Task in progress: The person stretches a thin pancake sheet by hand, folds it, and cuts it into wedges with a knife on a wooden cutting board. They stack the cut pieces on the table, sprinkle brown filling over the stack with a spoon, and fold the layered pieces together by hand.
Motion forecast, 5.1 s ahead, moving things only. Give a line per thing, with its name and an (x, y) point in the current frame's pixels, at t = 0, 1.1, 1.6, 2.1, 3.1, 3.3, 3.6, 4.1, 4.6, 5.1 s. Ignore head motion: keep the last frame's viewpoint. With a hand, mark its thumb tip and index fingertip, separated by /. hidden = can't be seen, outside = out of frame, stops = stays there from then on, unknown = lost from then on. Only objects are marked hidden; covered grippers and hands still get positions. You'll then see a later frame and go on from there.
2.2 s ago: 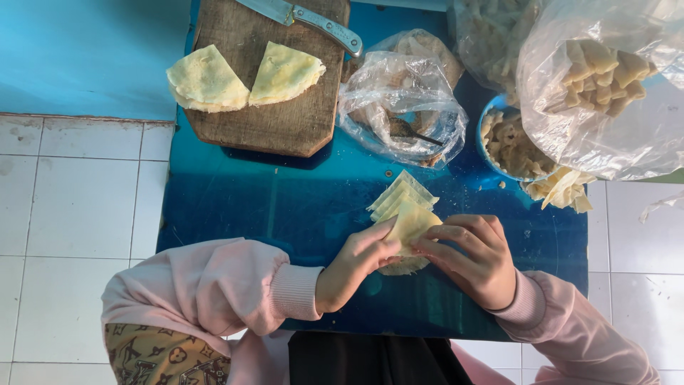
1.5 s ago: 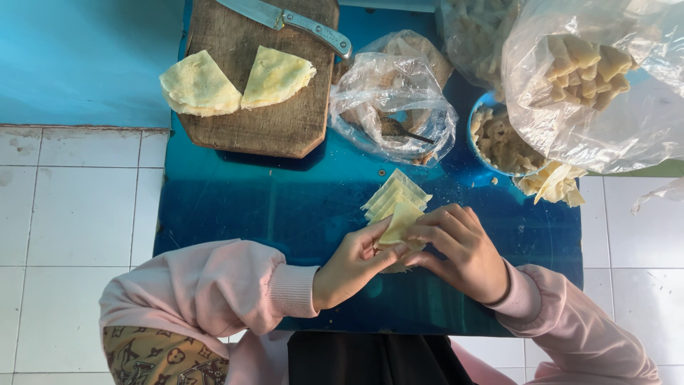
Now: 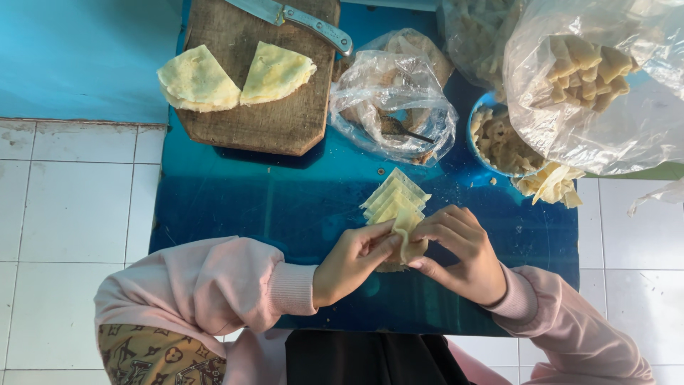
small stack of yellow pancake wedges: (407, 235) (407, 237) (406, 236) (403, 237) (405, 234) (411, 249) (413, 276) (424, 344) (434, 356) (318, 153)
single thin pancake wedge: hidden hidden hidden hidden hidden (411, 231) (436, 211) (404, 242) (393, 253) (391, 254)
left hand: (397, 242)/(411, 232) (396, 262)/(405, 225) (403, 263)/(410, 230) (396, 247)/(408, 222) (399, 244)/(414, 223) (400, 256)/(406, 226) (397, 287)/(409, 261) (404, 345)/(428, 326) outside (294, 150)/(296, 133)
right hand: (410, 265)/(417, 239) (409, 249)/(410, 240) (402, 254)/(406, 246) (401, 249)/(408, 232) (412, 249)/(409, 237) (427, 232)/(419, 224) (457, 190)/(447, 189) (419, 255)/(409, 239) (391, 283)/(379, 264) (375, 295)/(368, 273)

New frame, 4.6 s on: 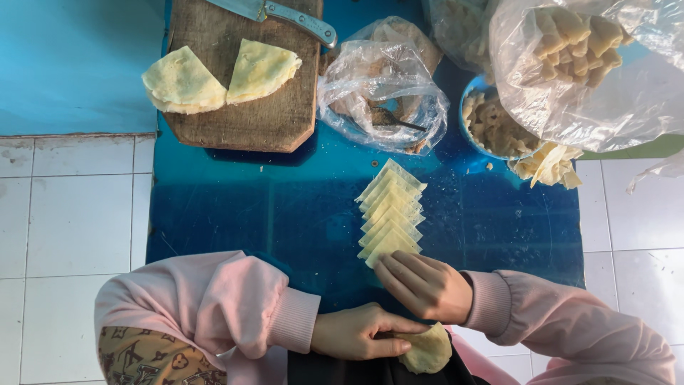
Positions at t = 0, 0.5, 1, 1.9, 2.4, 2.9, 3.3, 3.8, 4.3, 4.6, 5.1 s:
small stack of yellow pancake wedges: (426, 349) (310, 153) (252, 93) (256, 78) stops
left hand: outside (287, 152)/(288, 135) (245, 93)/(238, 74) (359, 278)/(373, 274) (356, 278)/(380, 276) (365, 286)/(375, 261) (363, 293)/(370, 265) (364, 293)/(373, 263) (366, 293)/(375, 262) (364, 300)/(377, 264) (357, 308)/(375, 267)
right hand: (393, 279)/(380, 260) (377, 292)/(369, 270) (483, 191)/(497, 147) (469, 185)/(486, 159) (485, 178)/(488, 150) (414, 265)/(397, 230) (409, 256)/(381, 229) (407, 278)/(380, 241) (412, 249)/(382, 218) (413, 241)/(384, 210) (413, 226)/(382, 193)

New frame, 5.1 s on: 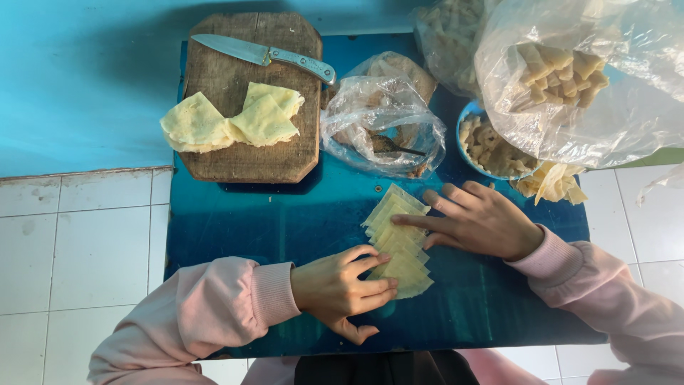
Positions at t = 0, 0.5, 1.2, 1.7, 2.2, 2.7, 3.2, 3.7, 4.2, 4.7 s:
left hand: (373, 333)/(390, 290) (366, 321)/(386, 286) (367, 311)/(389, 281) (371, 313)/(393, 282) (375, 320)/(397, 288) (376, 319)/(398, 288) (373, 315)/(396, 285) stops
right hand: (425, 248)/(391, 216) (506, 190)/(513, 154) (501, 181)/(497, 162) (504, 182)/(499, 165) (423, 249)/(394, 213) (423, 255)/(397, 219) (423, 219)/(409, 179) (492, 189)/(487, 159) (490, 190)/(489, 164) (499, 189)/(503, 164)

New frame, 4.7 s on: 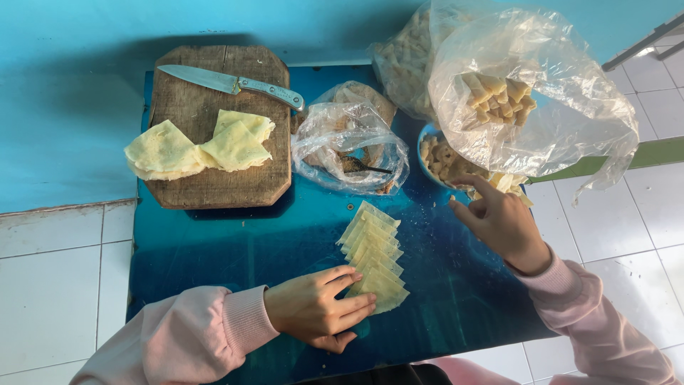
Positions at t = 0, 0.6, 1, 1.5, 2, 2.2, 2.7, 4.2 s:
left hand: (350, 338)/(368, 306) (354, 345)/(370, 309) (353, 349)/(367, 311) (352, 349)/(368, 311) (352, 352)/(368, 312) (353, 351)/(369, 313) (354, 351)/(372, 314) (357, 338)/(376, 306)
right hand: (454, 206)/(456, 183) (415, 298)/(395, 259) (403, 304)/(375, 270) (403, 315)/(374, 277) (401, 316)/(370, 283) (404, 296)/(371, 269) (399, 263)/(368, 241) (405, 235)/(379, 207)

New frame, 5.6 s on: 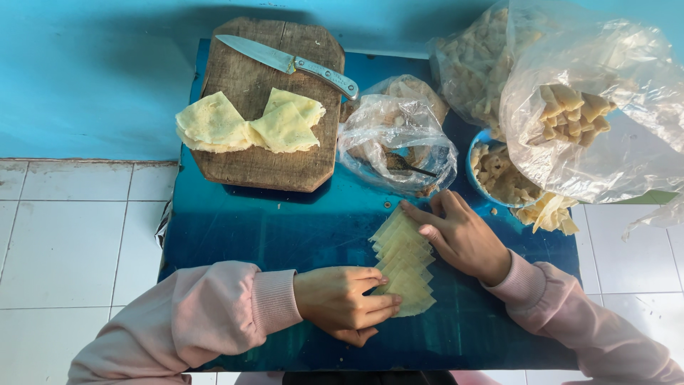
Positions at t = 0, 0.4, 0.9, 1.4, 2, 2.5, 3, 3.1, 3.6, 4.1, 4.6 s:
small dark metal spoon: (408, 167) (408, 167) (408, 167) (414, 150) (402, 148) (407, 150) (423, 211) (420, 244) (405, 286) stops
left hand: (372, 334)/(393, 307) (371, 327)/(393, 305) (371, 295)/(384, 288) (371, 296)/(383, 291) (373, 297)/(384, 292) (370, 299)/(375, 297) (364, 298)/(370, 296) (363, 298)/(369, 296) (367, 292)/(372, 284) (366, 290)/(369, 282) (365, 287)/(367, 279)
right hand: (421, 230)/(403, 203) (425, 233)/(422, 207) (430, 183)/(422, 156) (433, 164)/(426, 140) (418, 166)/(407, 146) (418, 167)/(415, 154) (442, 230)/(440, 214) (441, 262)/(438, 247) (436, 311)/(427, 288) (429, 321)/(422, 287) (431, 316)/(421, 288)

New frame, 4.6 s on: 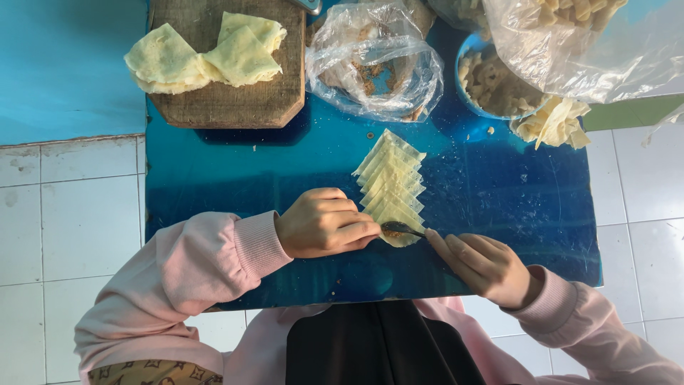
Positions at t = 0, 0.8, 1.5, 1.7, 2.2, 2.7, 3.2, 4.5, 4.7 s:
single thin pancake wedge: (398, 222) (398, 222) (398, 222) (399, 230) (396, 232) (391, 235) stops
small dark metal spoon: (409, 230) (417, 228) (391, 95) stops
left hand: (373, 237)/(374, 230) (372, 239)/(377, 230) (377, 235)/(385, 227) (381, 243)/(391, 233) (382, 255)/(389, 238) (380, 264)/(388, 244) (376, 274)/(381, 247) (386, 266)/(377, 247) (385, 259)/(376, 251)
right hand: (443, 260)/(431, 233) (447, 243)/(437, 229) (410, 157)/(406, 114) (436, 238)/(424, 219) (434, 241)/(417, 233) (411, 250)/(405, 234) (415, 259)/(401, 243) (406, 262)/(399, 248) (403, 260)/(399, 247)

